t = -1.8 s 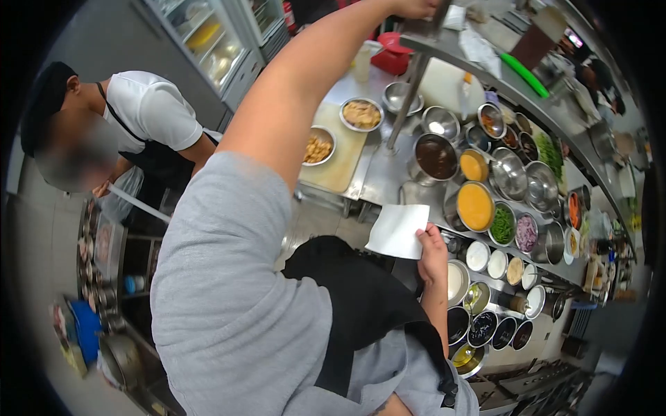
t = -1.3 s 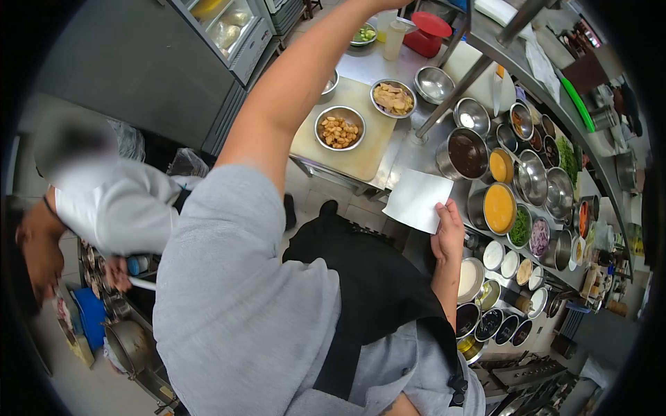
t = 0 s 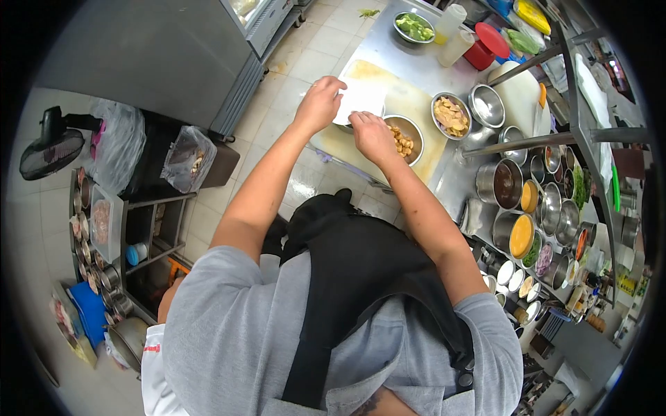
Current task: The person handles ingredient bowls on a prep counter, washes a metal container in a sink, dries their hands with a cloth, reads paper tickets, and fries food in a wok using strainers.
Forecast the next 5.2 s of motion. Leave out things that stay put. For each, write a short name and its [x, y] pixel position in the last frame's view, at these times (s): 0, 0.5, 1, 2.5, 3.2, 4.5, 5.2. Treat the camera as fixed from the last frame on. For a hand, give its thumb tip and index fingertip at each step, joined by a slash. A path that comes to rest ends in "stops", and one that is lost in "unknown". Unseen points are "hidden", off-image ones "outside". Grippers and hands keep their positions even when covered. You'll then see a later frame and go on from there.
white paper towel: [360, 101] [367, 105] [365, 103] [358, 112] [356, 109] [511, 312] [508, 313]
small steel bowl: [348, 124] [348, 124] [367, 100] [374, 114] [375, 116] [512, 317] [508, 313]
left hand: [342, 96]/[344, 90] [347, 112]/[355, 111] [353, 111]/[353, 112] [344, 117]/[339, 114] [339, 124]/[329, 109] [464, 309]/[457, 305] [431, 363]/[431, 360]
right hand: [356, 127]/[354, 120] [361, 134]/[356, 126] [367, 132]/[359, 130] [359, 149]/[355, 138] [349, 135]/[347, 125] [511, 307]/[514, 310] outside/[388, 409]

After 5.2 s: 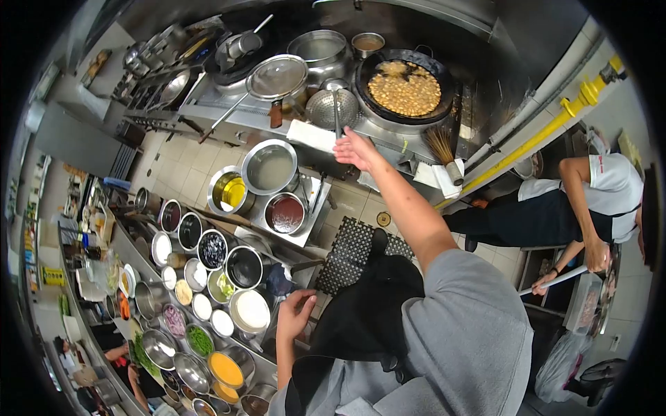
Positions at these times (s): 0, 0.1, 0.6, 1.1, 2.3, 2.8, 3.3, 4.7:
fine mesh skimmer with wire handle: [278, 77] [278, 77] [289, 63] [438, 54] [413, 71] [424, 63] [442, 55] [416, 62]
left hand: [314, 297]/[312, 293] [322, 284]/[319, 279] [360, 225]/[356, 223] [366, 191]/[362, 191] [335, 171]/[331, 176] [392, 120]/[390, 119] [394, 112]/[392, 114] [347, 152]/[342, 163]
right hand: [345, 128]/[335, 144] [336, 109]/[323, 127] [321, 101]/[322, 106] [465, 101]/[465, 99] [432, 125]/[430, 125] [445, 122]/[447, 118] [462, 116]/[462, 113] [441, 123]/[439, 120]

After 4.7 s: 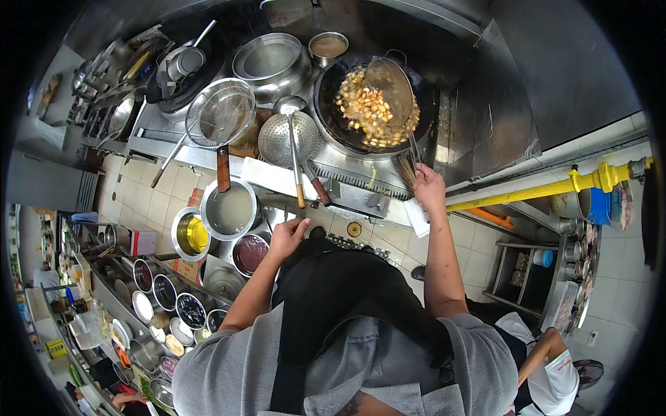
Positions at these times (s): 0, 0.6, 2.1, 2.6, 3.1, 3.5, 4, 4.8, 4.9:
fine mesh skimmer with wire handle: [389, 92] [403, 81] [220, 108] stops
left hand: [308, 221]/[303, 230] [316, 220]/[311, 227] [314, 328]/[313, 320] [336, 397]/[334, 390] outside outside outside stops
right hand: [417, 174]/[415, 167] [431, 167]/[432, 158] [252, 151]/[256, 188] [317, 330]/[316, 320] [328, 380]/[327, 374] [335, 384]/[333, 379] [328, 393]/[323, 389] [322, 415]/outside [321, 415]/[317, 415]

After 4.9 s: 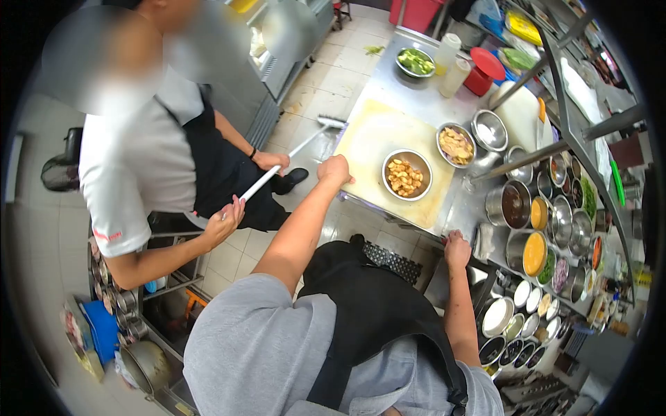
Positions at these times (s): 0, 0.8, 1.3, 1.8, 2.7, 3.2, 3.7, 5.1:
left hand: [355, 183]/[341, 171] [356, 184]/[341, 172] [357, 187]/[343, 174] [416, 269]/[393, 265] [389, 263]/[383, 258] [413, 320]/[407, 316] [400, 303]/[399, 297] [404, 329]/[400, 325]
right hand: [449, 238]/[453, 237] [449, 238]/[450, 239] [451, 245]/[451, 244] [418, 291]/[420, 287] [375, 342]/[372, 341] [360, 354]/[356, 354] [360, 367]/[355, 367] [358, 372]/[353, 370]

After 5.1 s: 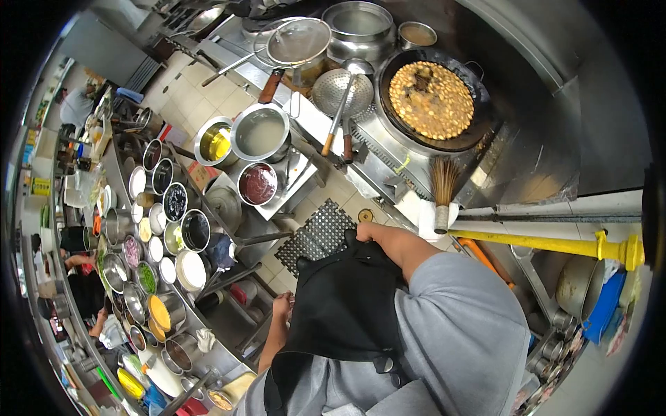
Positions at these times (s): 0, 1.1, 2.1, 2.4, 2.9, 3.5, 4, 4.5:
left hand: [289, 290]/[293, 294] [293, 301]/[297, 300] [293, 288]/[294, 288] [279, 251]/[279, 250] [267, 198]/[268, 202] [262, 226]/[265, 225] [270, 229]/[273, 231] [272, 227]/[274, 229]
right hand: [359, 239]/[364, 239] [357, 236]/[364, 235] [330, 222]/[333, 227] [389, 228]/[390, 231] [392, 215]/[395, 214] stops

